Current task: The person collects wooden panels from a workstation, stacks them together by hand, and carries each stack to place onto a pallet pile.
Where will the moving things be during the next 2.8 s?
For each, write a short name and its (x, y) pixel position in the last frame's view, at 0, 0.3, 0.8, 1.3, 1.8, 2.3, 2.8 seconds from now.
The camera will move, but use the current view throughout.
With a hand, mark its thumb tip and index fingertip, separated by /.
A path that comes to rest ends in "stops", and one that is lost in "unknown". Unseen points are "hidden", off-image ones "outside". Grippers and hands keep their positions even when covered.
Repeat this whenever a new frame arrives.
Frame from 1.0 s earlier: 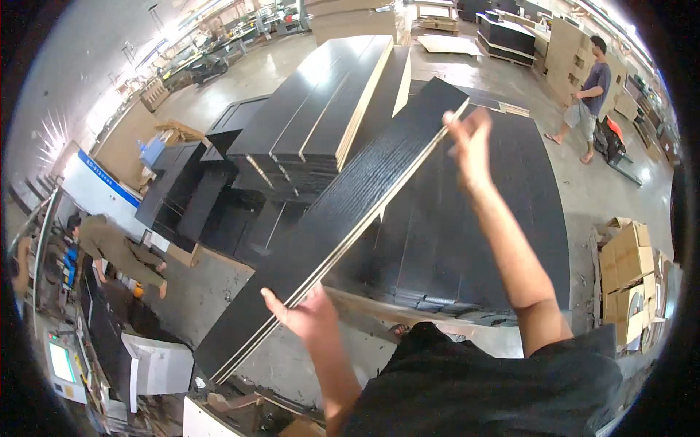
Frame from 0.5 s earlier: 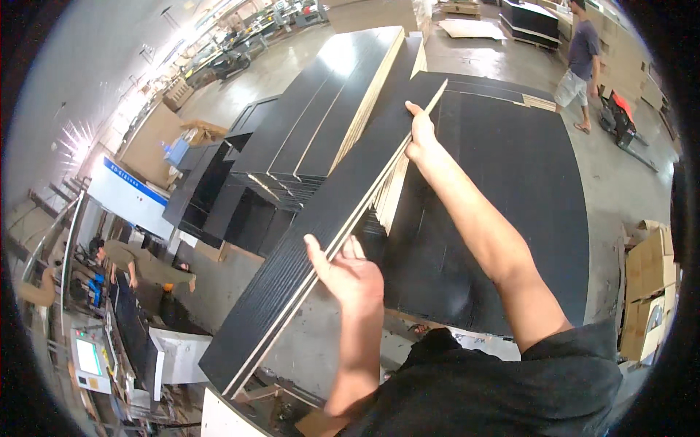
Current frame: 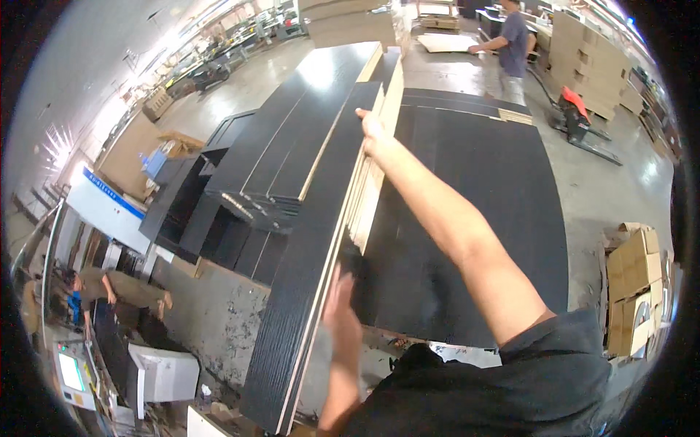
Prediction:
stack of long black wooden panels: (326, 219) (333, 182) (332, 191) (341, 167) (350, 157) (344, 138) (357, 122)
left hand: (342, 288)/(342, 274) (263, 417)/(278, 384) (241, 393)/(255, 369) (267, 296)/(286, 272) (296, 224)/(313, 222) (271, 233)/(305, 209) (318, 195)/(336, 201)
right hand: (353, 110)/(352, 120) (353, 114)/(363, 125) (357, 130)/(376, 137) (380, 128)/(380, 133) (378, 121)/(364, 119) (373, 138)/(365, 137) (380, 149)/(369, 148)

